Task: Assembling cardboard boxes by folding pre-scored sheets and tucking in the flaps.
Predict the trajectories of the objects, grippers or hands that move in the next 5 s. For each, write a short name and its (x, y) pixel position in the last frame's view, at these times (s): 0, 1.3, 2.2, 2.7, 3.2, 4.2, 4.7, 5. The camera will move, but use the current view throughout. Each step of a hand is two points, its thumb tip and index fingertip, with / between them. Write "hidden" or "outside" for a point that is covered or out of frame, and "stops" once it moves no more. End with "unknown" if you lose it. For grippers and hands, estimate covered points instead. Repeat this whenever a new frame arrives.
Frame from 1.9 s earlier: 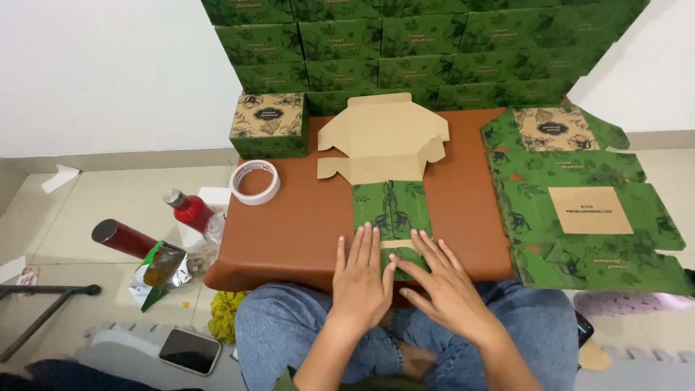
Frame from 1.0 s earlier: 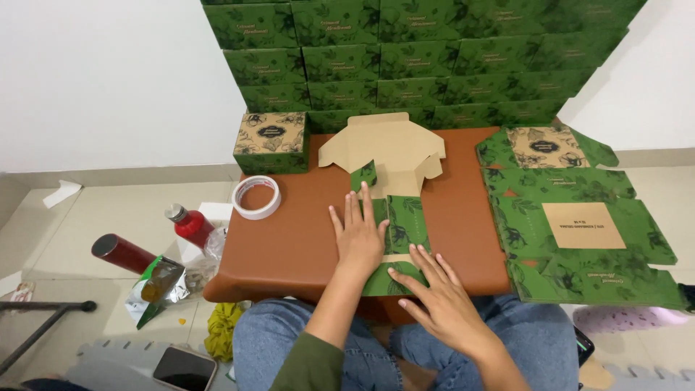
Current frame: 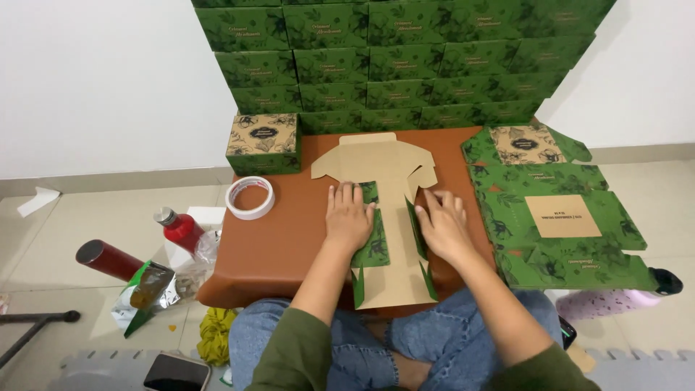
green and brown cardboard box: (386, 217) (383, 217) (379, 221) (390, 227) (384, 225) (373, 234) (368, 234) (375, 239)
left hand: (376, 205)/(357, 186) (363, 204)/(365, 189) (366, 168)/(363, 151) (351, 172)/(345, 156) (328, 210)/(302, 191) (396, 264)/(398, 266) (407, 268)/(409, 265) (421, 288)/(431, 295)
right hand: (418, 208)/(425, 194) (409, 188)/(399, 174) (399, 164)/(391, 150) (417, 159)/(416, 134) (482, 341)/(477, 265) (442, 275)/(439, 269) (435, 274)/(432, 270) (483, 259)/(456, 240)

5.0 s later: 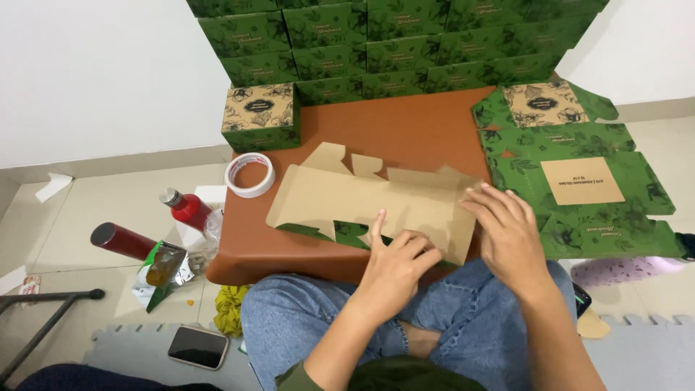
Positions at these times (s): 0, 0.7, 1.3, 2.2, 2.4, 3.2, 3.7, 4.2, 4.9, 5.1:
green and brown cardboard box: (375, 204) (386, 195) (383, 193) (389, 189) (389, 187) (390, 178) (391, 181) (381, 192) (372, 184) (373, 185)
left hand: (423, 253)/(435, 259) (387, 302)/(372, 268) (359, 265)/(354, 265) (371, 248)/(370, 244) (373, 250)/(370, 246) (374, 249)/(370, 245) (389, 249)/(383, 249) (359, 247)/(360, 215) (315, 206)/(318, 202) (342, 213)/(342, 213)
right hand: (491, 220)/(462, 202) (408, 287)/(396, 273) (398, 235)/(399, 231) (446, 214)/(437, 210) (421, 224)/(413, 217) (417, 232)/(399, 226) (408, 229)/(398, 237) (432, 213)/(424, 201) (399, 244)/(396, 243) (396, 242)/(393, 241)

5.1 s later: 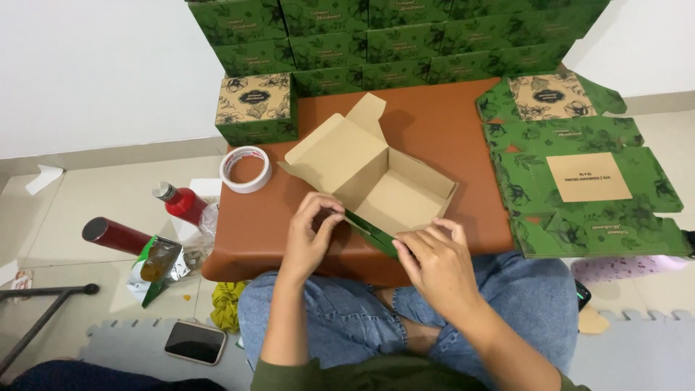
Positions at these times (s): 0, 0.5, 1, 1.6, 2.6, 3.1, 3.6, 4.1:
green and brown cardboard box: (375, 182) (376, 178) (398, 186) (392, 169) (398, 182) (402, 192) (402, 187) (399, 186)
left hand: (343, 212)/(343, 212) (372, 223)/(380, 224) (368, 253)/(371, 239) (367, 220)/(362, 198) (338, 180)/(336, 152) (354, 215)/(340, 178) (361, 218)/(350, 177) (361, 219)/(360, 207)
right hand: (398, 242)/(395, 240) (392, 244)/(393, 245) (435, 256)/(423, 239) (435, 206)/(431, 198) (455, 161)/(454, 133) (441, 193)/(447, 150) (445, 204)/(440, 167) (446, 207)/(444, 196)

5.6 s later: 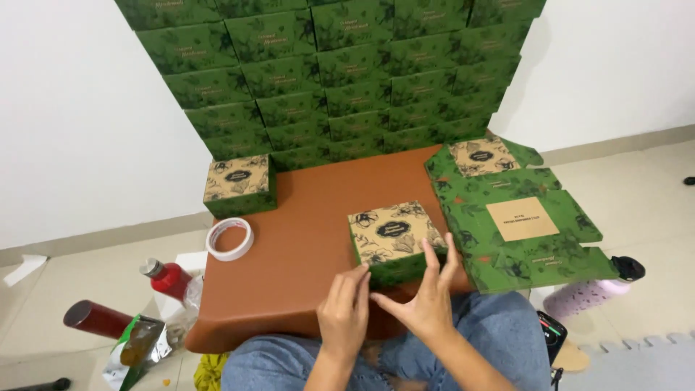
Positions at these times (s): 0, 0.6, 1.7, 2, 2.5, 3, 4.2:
green and brown cardboard box: (395, 241) (531, 133) outside outside outside hidden hidden
left hand: (365, 280)/(364, 267) (494, 213)/(470, 152) (408, 282)/(396, 264) (402, 284)/(397, 258) (404, 275)/(396, 249) (401, 270)/(390, 243) (460, 255)/(469, 252)
right hand: (374, 298)/(426, 240) (470, 176)/(568, 143) (465, 1)/outside (464, 5)/outside outside (504, 39)/outside (489, 287)/(486, 256)

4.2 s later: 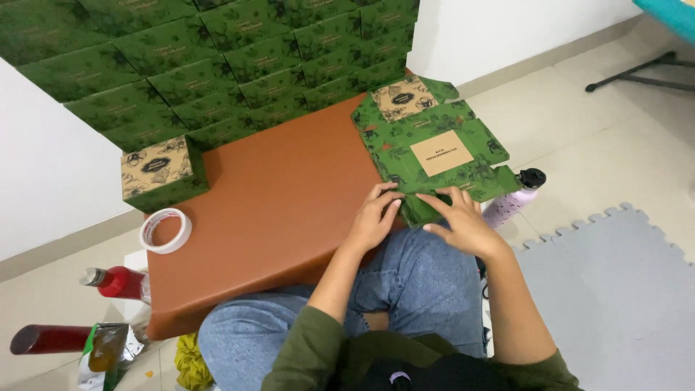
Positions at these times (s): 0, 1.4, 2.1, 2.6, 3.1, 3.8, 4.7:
green and brown flat box sheet: (437, 149) (344, 121) (305, 202) (298, 196) (303, 193) (300, 193) (313, 219)
left hand: (396, 204)/(404, 199) (379, 267)/(323, 235) (284, 286)/(284, 270) (269, 251)/(252, 232) (265, 247)/(254, 236) (254, 248)/(258, 237) (258, 248)/(244, 241)
right hand: (426, 228)/(421, 200) (452, 165)/(449, 153) (388, 261)/(379, 275) (280, 282)/(273, 246) (337, 248)/(345, 213) (323, 243)/(324, 208) (351, 211)/(361, 182)

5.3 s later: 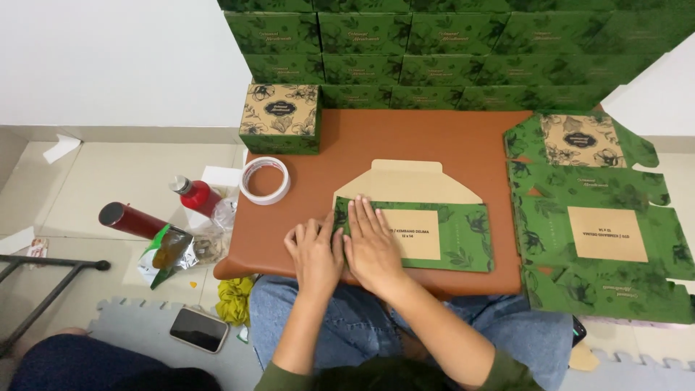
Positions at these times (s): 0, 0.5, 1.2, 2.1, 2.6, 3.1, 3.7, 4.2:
green and brown flat box sheet: (410, 220) (407, 224) (402, 233) (402, 232) (401, 228) (400, 230) (395, 243) (392, 237)
left hand: (341, 232)/(333, 215) (341, 229)/(329, 217) (398, 214)/(387, 174) (410, 241)/(404, 206) (429, 267)/(403, 207) (414, 260)/(406, 201) (354, 260)/(335, 215) (382, 248)/(388, 217)
right hand: (346, 237)/(350, 203) (455, 238)/(459, 210) (404, 290)/(455, 243) (431, 297)/(447, 266) (426, 214)/(439, 186) (448, 262)/(455, 252) (434, 249)/(442, 217) (399, 268)/(404, 231)

